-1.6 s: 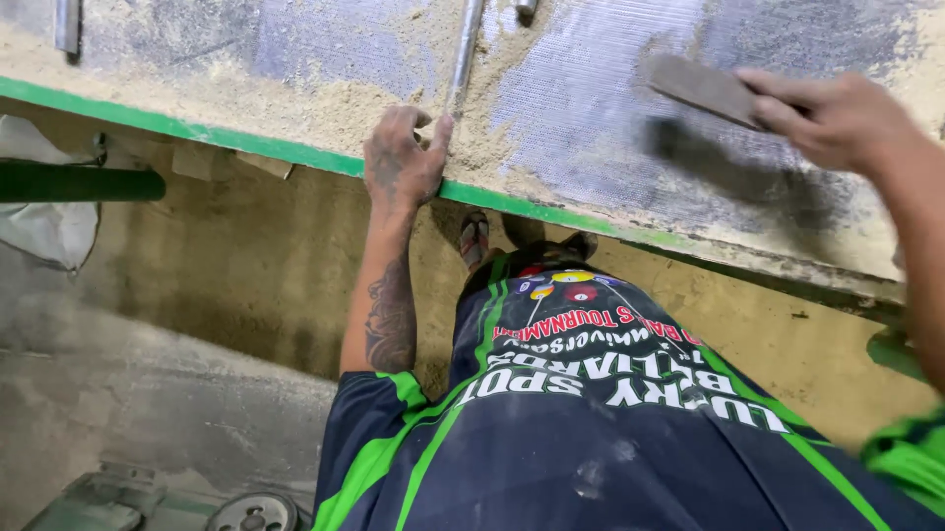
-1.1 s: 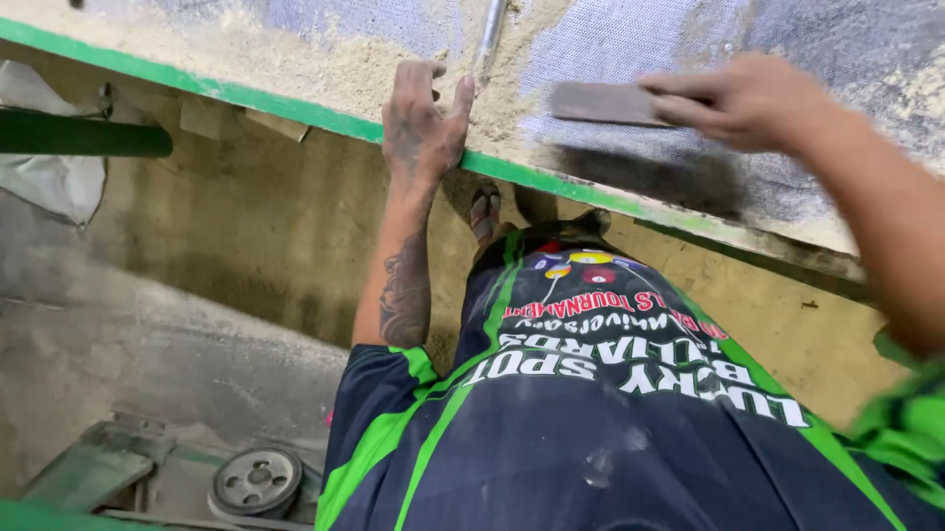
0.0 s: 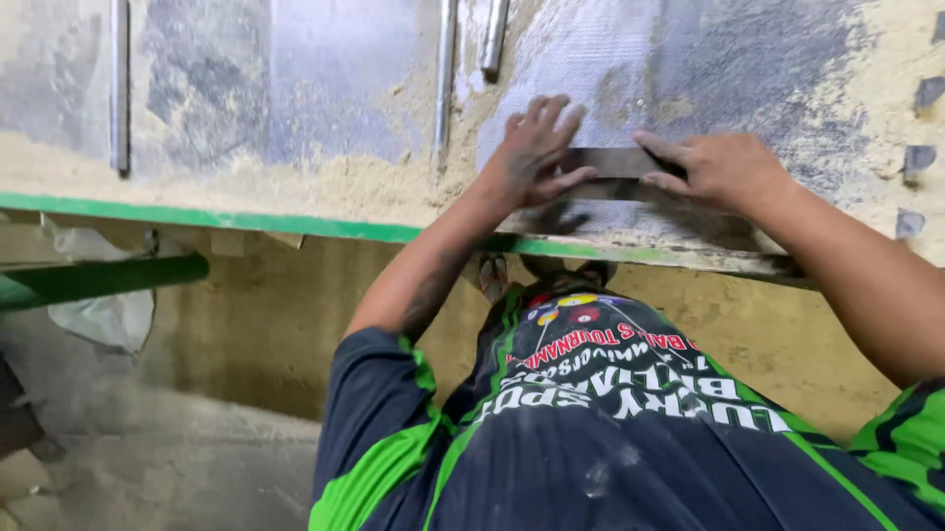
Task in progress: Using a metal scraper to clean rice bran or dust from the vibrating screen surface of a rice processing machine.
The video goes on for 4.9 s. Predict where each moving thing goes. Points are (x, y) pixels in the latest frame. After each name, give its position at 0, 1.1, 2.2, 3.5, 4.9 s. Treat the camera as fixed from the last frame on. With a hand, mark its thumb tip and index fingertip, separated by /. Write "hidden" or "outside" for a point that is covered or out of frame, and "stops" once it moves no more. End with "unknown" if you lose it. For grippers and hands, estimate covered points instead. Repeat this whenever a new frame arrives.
flat metal scraper with a pointed end: (632, 164) (687, 30) (654, 27) (735, 137) (726, 166)
left hand: (588, 171)/(572, 108) (718, 4)/outside (683, 17)/(665, 7) (680, 128)/(661, 115) (659, 159)/(675, 108)
right hand: (648, 184)/(639, 138) (684, 63)/(698, 62) (662, 62)/(672, 65) (681, 132)/(691, 119) (685, 151)/(694, 145)

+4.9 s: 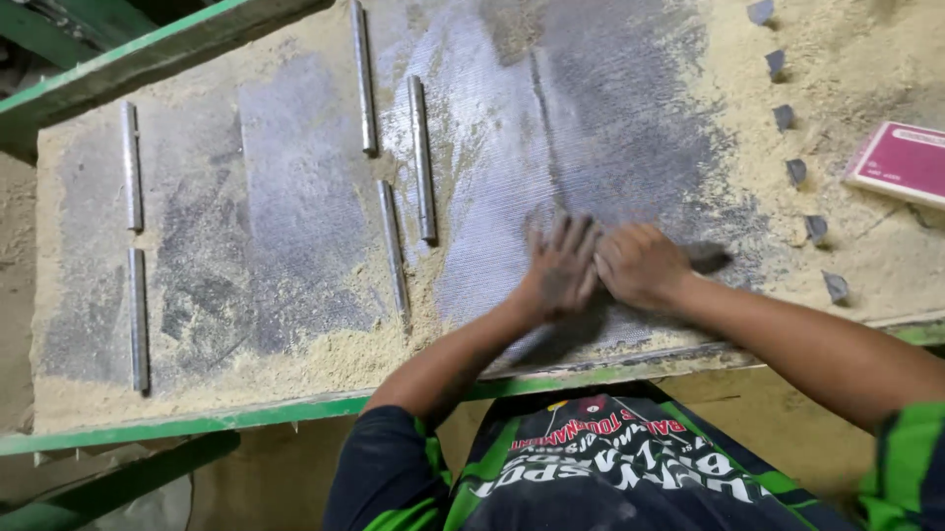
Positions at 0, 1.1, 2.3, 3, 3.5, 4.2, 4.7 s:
flat metal scraper with a pointed end: (642, 263) (567, 201) (547, 208) (518, 184) (530, 181) (543, 183) (548, 265)
left hand: (588, 264)/(586, 220) (532, 199)/(517, 171) (574, 203)/(576, 185) (551, 153)/(537, 161) (563, 154)/(548, 156) (581, 161)/(565, 156) (579, 238)/(566, 236)
right hand: (598, 261)/(606, 252) (599, 220)/(591, 183) (585, 183)/(595, 180) (558, 159)/(571, 158) (571, 154)/(582, 154) (582, 163)/(596, 167) (588, 242)/(595, 239)

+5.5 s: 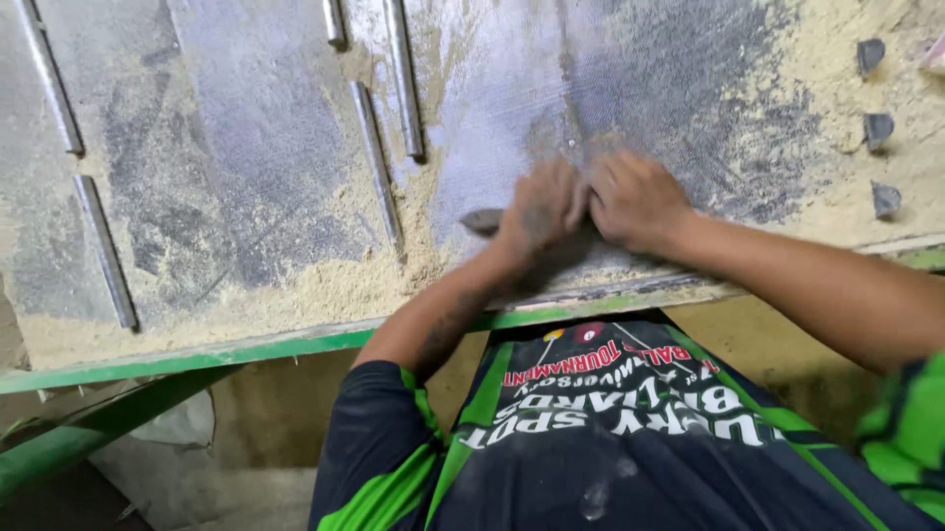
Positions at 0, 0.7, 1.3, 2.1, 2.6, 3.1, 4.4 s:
flat metal scraper with a pointed end: (549, 217) (527, 95) (555, 71) (574, 68) (580, 158) (618, 52) (551, 205)
left hand: (583, 188)/(566, 181) (583, 108)/(574, 88) (605, 110)/(593, 80) (633, 80)/(640, 39) (655, 154)/(629, 141) unknown
right hand: (592, 199)/(602, 187) (568, 146)/(599, 117) (551, 159)/(565, 110) (574, 150)/(582, 125) (602, 221)/(603, 198) (576, 107)/(587, 116) (608, 244)/(613, 227)

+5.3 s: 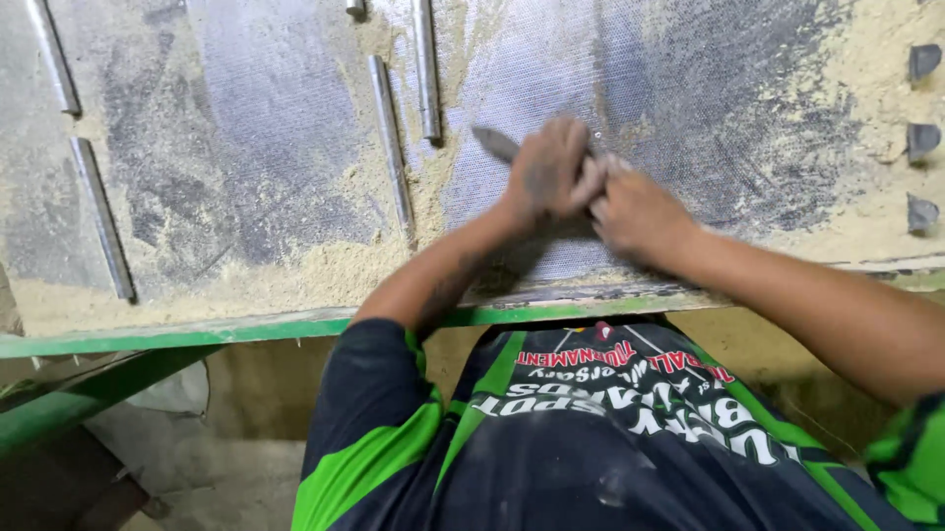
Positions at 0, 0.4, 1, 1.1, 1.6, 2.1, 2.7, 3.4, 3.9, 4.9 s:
flat metal scraper with a pointed end: (546, 174) (558, 66) (547, 116) (531, 52) (548, 168) (632, 70) (830, 88) (602, 111) (676, 36) outside
left hand: (596, 160)/(574, 142) (561, 83)/(555, 41) (573, 138)/(567, 101) (561, 84)/(552, 49) (586, 151)/(567, 127) (659, 77)/(629, 65) (567, 187)/(555, 183) (449, 286)/(431, 287) (459, 292)/(441, 293) (538, 190)/(518, 157)
right hand: (589, 216)/(589, 190) (541, 112)/(560, 71) (550, 188)/(558, 160) (534, 127)/(541, 94) (596, 189)/(574, 161) (679, 144)/(728, 69) (802, 120)/(831, 71) (629, 169)/(615, 160) (663, 107)/(685, 74) outside/(739, 15)

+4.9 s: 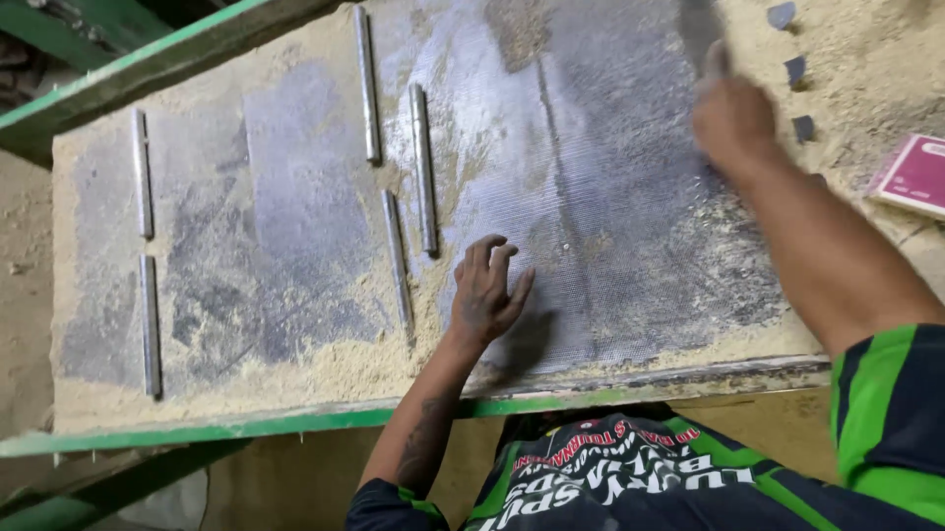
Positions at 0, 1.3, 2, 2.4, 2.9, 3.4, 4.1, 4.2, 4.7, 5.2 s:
flat metal scraper with a pointed end: (704, 41) (577, 303) (559, 213) (578, 299) (572, 305) (558, 278) (617, 303) (621, 304) (595, 174) (626, 289)
left hand: (530, 272)/(512, 245) (543, 317)/(521, 276) (523, 197)/(518, 178) (561, 269)/(550, 225) (556, 266)/(558, 214) (544, 251)/(547, 201) (605, 311)/(592, 253) (611, 305)/(598, 269) (549, 181)/(537, 172) (569, 290)/(567, 245)
right hand: (673, 127)/(674, 142) (594, 320)/(562, 291) (555, 229)/(540, 203) (581, 312)/(563, 281) (582, 321)/(565, 282) (566, 301)/(551, 265) (628, 319)/(610, 285) (621, 312)/(613, 276) (559, 177)/(575, 169) (572, 286)/(590, 277)

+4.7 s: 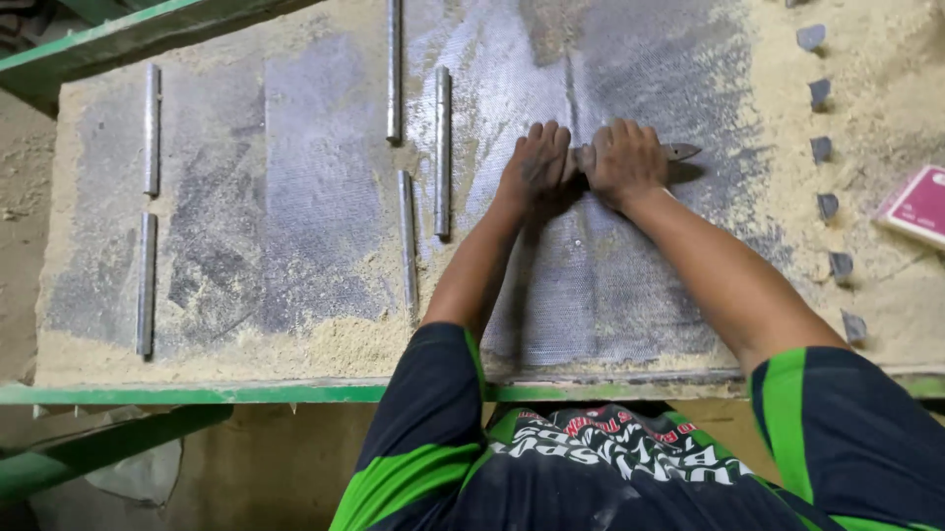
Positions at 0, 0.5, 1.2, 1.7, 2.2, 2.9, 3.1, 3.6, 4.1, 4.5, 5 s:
flat metal scraper with a pointed end: (620, 156) (637, 273) (573, 225) (606, 187) (585, 229) (630, 184) (637, 175) (622, 176) (625, 275) (650, 170) (654, 260)
left hand: (573, 159)/(561, 149) (579, 269)/(583, 224) (562, 232)/(564, 192) (560, 182)/(551, 150) (568, 243)/(564, 215) (584, 169)/(573, 159) (593, 180)/(582, 172) (571, 174)/(558, 167) (570, 263)/(557, 249) (591, 162)/(580, 141) (610, 246)/(598, 222)
right hand: (584, 155)/(601, 149) (585, 263)/(602, 257) (557, 230)/(573, 223) (563, 177)/(581, 183) (579, 224)/(606, 221) (598, 167)/(613, 163) (613, 163)/(627, 163) (586, 166)/(602, 167) (583, 254)/(600, 258) (610, 154)/(625, 162) (621, 241)/(640, 244)

